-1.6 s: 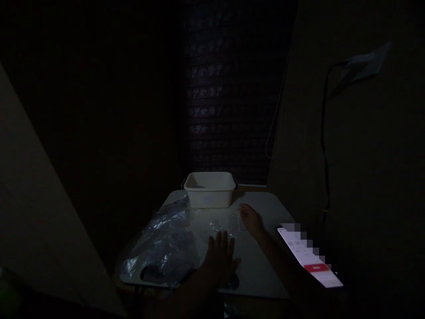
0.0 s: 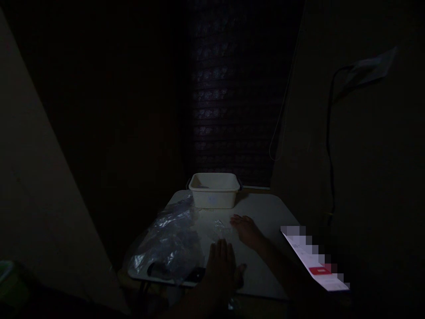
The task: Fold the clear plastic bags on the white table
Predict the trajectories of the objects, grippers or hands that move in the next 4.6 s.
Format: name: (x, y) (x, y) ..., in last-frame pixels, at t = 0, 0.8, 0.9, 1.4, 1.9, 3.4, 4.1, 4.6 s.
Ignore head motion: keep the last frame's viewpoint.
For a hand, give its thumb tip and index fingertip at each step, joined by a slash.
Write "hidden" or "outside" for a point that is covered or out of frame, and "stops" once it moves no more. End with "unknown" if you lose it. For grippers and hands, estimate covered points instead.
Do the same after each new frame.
right hand: (240, 231)/(229, 225) (230, 229)/(221, 223) (230, 230)/(220, 224) (228, 228)/(220, 224) (230, 233)/(220, 229) (234, 233)/(223, 229) (230, 226)/(222, 223) (225, 226)/(219, 222)

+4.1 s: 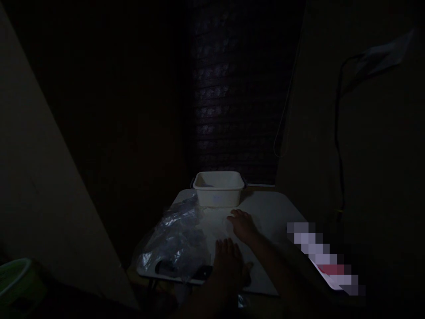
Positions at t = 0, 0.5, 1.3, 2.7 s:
clear plastic bag: (224, 234) (223, 233) (256, 242) (246, 240)
left hand: (250, 261)/(238, 245) (247, 261)/(237, 244) (228, 240)/(226, 235) (252, 268)/(247, 252)
right hand: (235, 225)/(227, 221) (230, 224)/(224, 221) (284, 236)/(281, 235) unknown

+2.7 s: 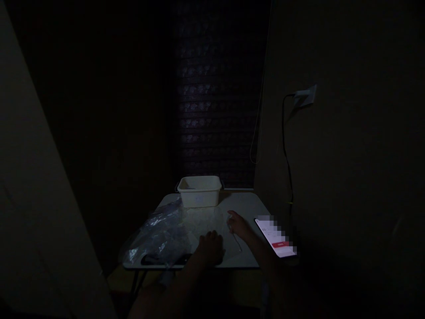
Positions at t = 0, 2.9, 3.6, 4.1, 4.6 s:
left hand: (224, 251)/(221, 240) (199, 210)/(206, 211) (215, 278)/(223, 253) (216, 250)/(216, 255) (211, 243)/(211, 247)

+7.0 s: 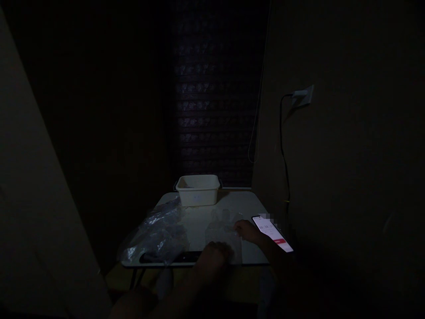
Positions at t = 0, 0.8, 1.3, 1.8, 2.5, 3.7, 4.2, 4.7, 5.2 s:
clear plastic bag: (224, 233) (227, 228) (229, 223) (231, 221) (225, 224) (224, 231) stops
left hand: (225, 261)/(228, 257) (222, 246)/(219, 223) (215, 231)/(215, 232) (219, 234)/(219, 233) (212, 229)/(209, 231) (209, 236)/(208, 237) (213, 238)/(208, 239) (225, 243)/(224, 230) (227, 244)/(217, 229)
right hand: (238, 229)/(234, 232) (238, 230)/(234, 230) (240, 225)/(240, 226) (241, 225)/(240, 226) (242, 229)/(241, 228) (241, 237)/(236, 230) (243, 237)/(241, 230) (223, 240)/(221, 230) (228, 241)/(228, 229)

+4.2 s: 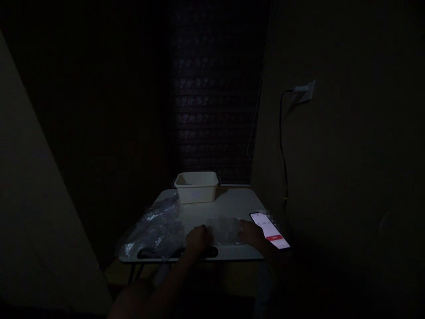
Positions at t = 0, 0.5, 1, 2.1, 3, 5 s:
left hand: (211, 235)/(206, 235) (223, 239)/(222, 226) (224, 240)/(215, 226) (221, 237)/(211, 224) (219, 238)/(216, 226) (225, 239)/(224, 239)
right hand: (241, 233)/(239, 227) (221, 236)/(219, 226) (226, 237)/(226, 225) (220, 233)/(220, 222) unknown

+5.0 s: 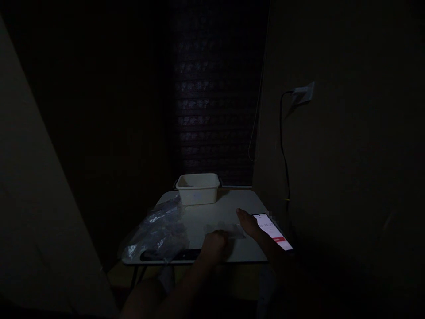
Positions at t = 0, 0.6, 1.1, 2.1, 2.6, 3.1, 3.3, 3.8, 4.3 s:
clear plastic bag: (225, 231) (214, 225) (217, 230) (219, 223) (221, 231) (225, 236) (219, 236) (217, 237) (223, 236)
left hand: (227, 241)/(226, 241) (202, 215)/(202, 217) (209, 223)/(208, 223) (206, 222)/(209, 217) (207, 227)/(209, 228) (213, 233)/(215, 225) (215, 238)/(213, 227) (216, 240)/(209, 228) unknown
right hand: (238, 210)/(235, 211) (229, 216)/(225, 219) (228, 221)/(227, 220) (231, 221)/(229, 217) (233, 224)/(230, 219) (235, 221)/(231, 216) (219, 233)/(217, 223) (218, 240)/(218, 229) (229, 237)/(229, 226)

